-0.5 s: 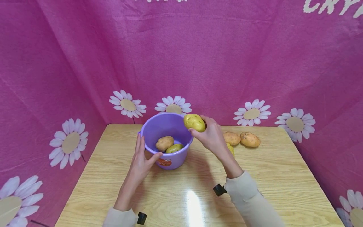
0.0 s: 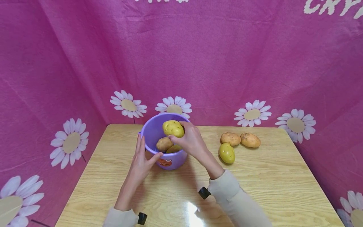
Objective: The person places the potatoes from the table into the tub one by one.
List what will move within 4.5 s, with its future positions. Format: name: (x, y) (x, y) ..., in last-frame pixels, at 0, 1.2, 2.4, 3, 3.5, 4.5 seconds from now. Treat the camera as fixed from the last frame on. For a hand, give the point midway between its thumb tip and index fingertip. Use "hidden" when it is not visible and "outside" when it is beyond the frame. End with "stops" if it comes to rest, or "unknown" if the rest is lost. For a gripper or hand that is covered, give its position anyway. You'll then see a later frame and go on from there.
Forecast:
yellow-green potato: (174, 129) (160, 148) stops
right hand: (177, 129) (162, 138) (194, 127) (215, 126) (234, 128) (236, 133)

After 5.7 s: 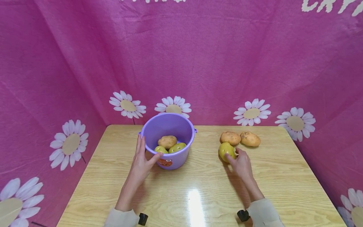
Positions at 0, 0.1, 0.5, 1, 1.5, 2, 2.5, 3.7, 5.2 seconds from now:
yellow-green potato: (227, 152) (227, 152) (226, 151) (225, 151) (225, 151) (225, 151) (226, 151) (238, 135) (223, 126)
right hand: (231, 150) (230, 151) (227, 152) (226, 151) (226, 151) (226, 150) (227, 150) (237, 136) (222, 128)

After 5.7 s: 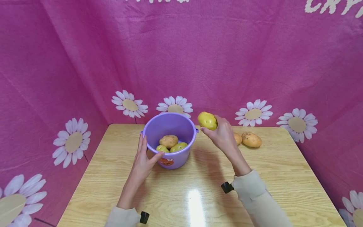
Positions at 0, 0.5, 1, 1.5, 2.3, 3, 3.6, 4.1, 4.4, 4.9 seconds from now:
yellow-green potato: (208, 121) (185, 122) (169, 125) (167, 139) (177, 148) stops
right hand: (207, 123) (187, 123) (172, 128) (172, 125) (176, 125) (196, 119) (218, 117) (235, 118) (246, 120) (261, 123)

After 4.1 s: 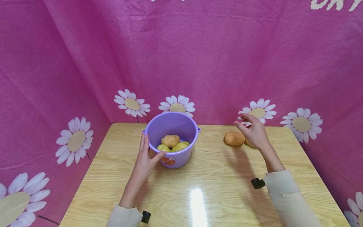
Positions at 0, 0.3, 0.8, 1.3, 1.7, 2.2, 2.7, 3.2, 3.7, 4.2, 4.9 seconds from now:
brown speckled potato: (250, 143) (250, 143) (250, 143) (250, 143) (250, 143) (250, 143) (250, 143) (253, 138) (253, 139) (253, 137) (257, 138)
right hand: (237, 118) (249, 120) (264, 123) (269, 125) (266, 126) (260, 131) (257, 134) (254, 136) (254, 138) (254, 137) (257, 137)

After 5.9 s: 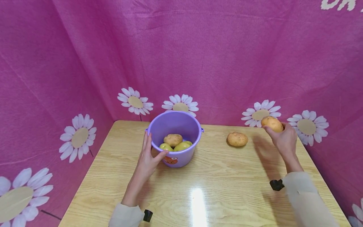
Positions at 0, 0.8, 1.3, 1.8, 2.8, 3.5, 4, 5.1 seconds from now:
brown speckled potato: (272, 124) (278, 115) (273, 116) (254, 113) (214, 112) (185, 118) (173, 123) (170, 140)
right hand: (271, 124) (277, 116) (272, 116) (254, 113) (215, 113) (187, 118) (175, 123) (182, 121)

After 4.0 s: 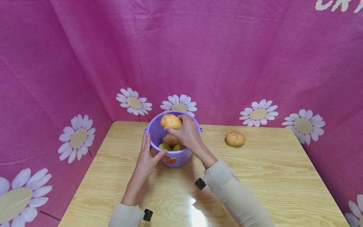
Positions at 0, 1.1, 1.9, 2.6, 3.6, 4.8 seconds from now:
brown speckled potato: (171, 122) (169, 139) stops
right hand: (174, 123) (181, 121) (217, 114) (242, 115) (245, 123) (236, 133)

